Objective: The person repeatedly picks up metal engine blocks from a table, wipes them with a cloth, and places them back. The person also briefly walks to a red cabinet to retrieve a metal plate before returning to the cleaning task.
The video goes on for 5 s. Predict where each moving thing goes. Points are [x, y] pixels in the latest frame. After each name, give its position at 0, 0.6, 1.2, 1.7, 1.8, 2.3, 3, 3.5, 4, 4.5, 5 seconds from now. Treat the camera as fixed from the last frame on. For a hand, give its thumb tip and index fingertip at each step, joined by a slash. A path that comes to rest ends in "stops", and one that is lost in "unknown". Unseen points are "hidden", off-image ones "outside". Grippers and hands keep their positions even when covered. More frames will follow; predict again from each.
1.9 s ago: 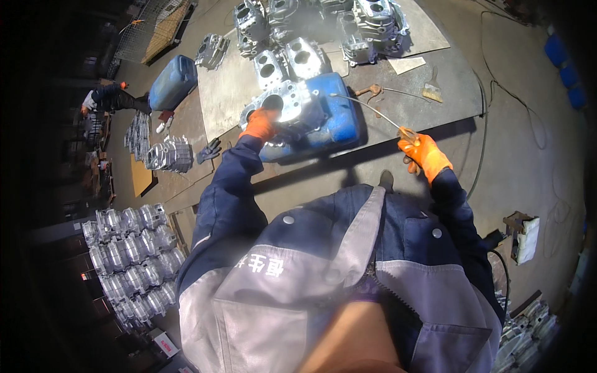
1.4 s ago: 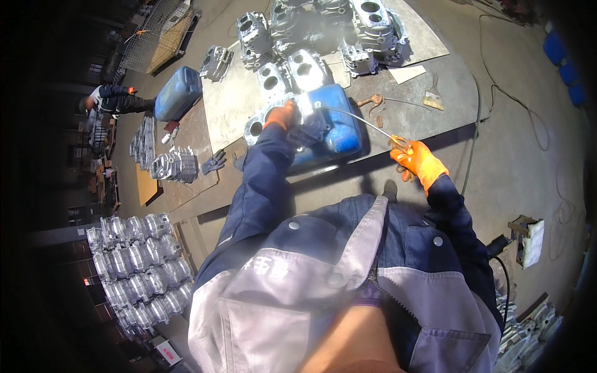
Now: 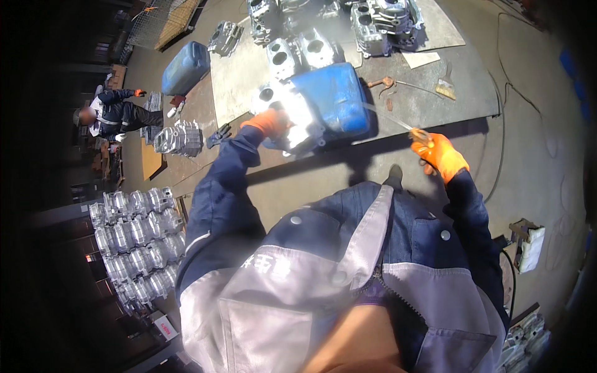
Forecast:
silver metal engine block: [289, 116] [278, 120] stops
orange air blow gun with long nozzle: [419, 135] [374, 133] [374, 136] [371, 136] [376, 128] [364, 126] [368, 122] [358, 116] [361, 111] [370, 109] [341, 90]
left hand: [290, 126]/[286, 122] [286, 127]/[270, 122] [286, 127]/[269, 121] [285, 129]/[269, 123] [285, 129]/[269, 124] [285, 130]/[269, 125] [283, 131]/[268, 126] [284, 130]/[269, 126] [284, 130]/[270, 127] [285, 129]/[270, 126] [272, 121]/[268, 113]
right hand: [415, 148]/[413, 147] [367, 144]/[369, 146] [366, 146]/[367, 146] [366, 145]/[368, 146] [368, 138]/[370, 139] [361, 135]/[363, 136] [360, 131]/[364, 132] [354, 123]/[357, 124] [353, 121]/[358, 122] [360, 123]/[362, 126] [341, 101]/[349, 95]

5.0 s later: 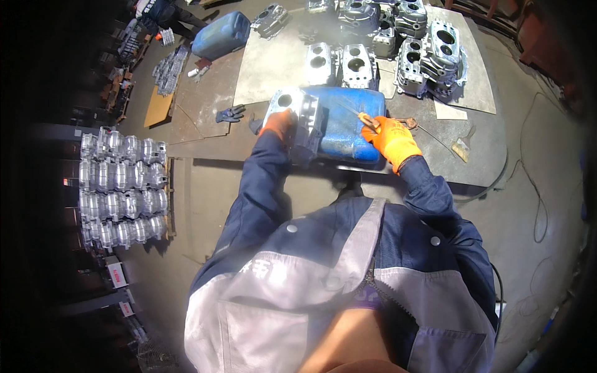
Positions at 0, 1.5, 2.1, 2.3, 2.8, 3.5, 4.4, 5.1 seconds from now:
silver metal engine block: [297, 121] [308, 91] [307, 92] [308, 92] [308, 93] [307, 93] [304, 93] [294, 94]
orange air blow gun with long nozzle: [368, 121] [398, 133] [398, 126] [403, 124] [402, 124] [395, 118] [393, 115] [400, 115]
left hand: [290, 122]/[288, 112] [322, 117]/[323, 110] [327, 112]/[327, 110] [327, 113]/[327, 111] [326, 116]/[328, 112] [326, 116]/[328, 112] [323, 115]/[324, 111] [331, 102]/[320, 98]
right hand: [364, 132]/[374, 129] [391, 141]/[395, 145] [393, 133]/[397, 135] [392, 132]/[396, 135] [394, 132]/[400, 137] [387, 125]/[391, 127] [388, 124]/[391, 127] [395, 127]/[397, 123]

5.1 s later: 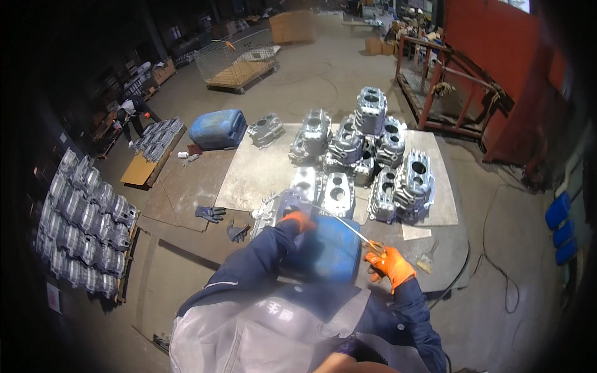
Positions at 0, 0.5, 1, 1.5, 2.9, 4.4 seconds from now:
silver metal engine block: [280, 214] [313, 241] [300, 239] [305, 236] [289, 232] [302, 245]
orange air blow gun with long nozzle: [374, 246] [414, 254] [382, 260] [382, 267] [354, 250] [384, 277]
left hand: [312, 228]/[301, 222] [296, 224]/[298, 221] [282, 219]/[284, 219] [306, 246]/[301, 223] [262, 220]/[267, 222] [288, 235]/[293, 237]
right hand: [369, 257]/[371, 252] [407, 263]/[405, 264] [375, 271]/[376, 273] [377, 272]/[380, 276] [349, 263]/[356, 262] [379, 284]/[379, 282]

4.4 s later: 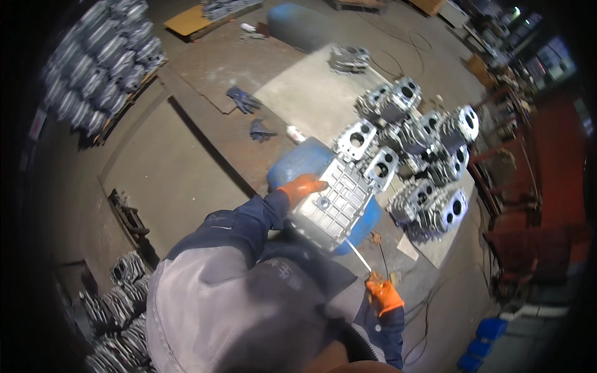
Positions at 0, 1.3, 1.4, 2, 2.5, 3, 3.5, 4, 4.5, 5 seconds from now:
silver metal engine block: [333, 204] [219, 78] [226, 71] [230, 60] stops
orange air blow gun with long nozzle: [374, 279] [306, 185] [303, 181] [364, 217] [411, 277] [456, 256] [477, 210] [458, 205] [458, 210] [458, 210]
left hand: [324, 183]/[324, 185] [220, 85]/[218, 83] [225, 73]/[225, 72] [215, 150]/[212, 144] [237, 188]/[236, 183] [282, 207]/[279, 203] [250, 245]/[245, 241] [251, 264]/[246, 264] [263, 244]/[264, 236] [338, 288]/[336, 283]
right hand: [368, 283]/[366, 279] [311, 212]/[319, 206] [308, 210]/[318, 202] [361, 229]/[374, 236] [403, 268]/[408, 275] [449, 251]/[451, 255] [468, 208]/[463, 210] [446, 208]/[448, 208] [356, 340]/[353, 338] outside

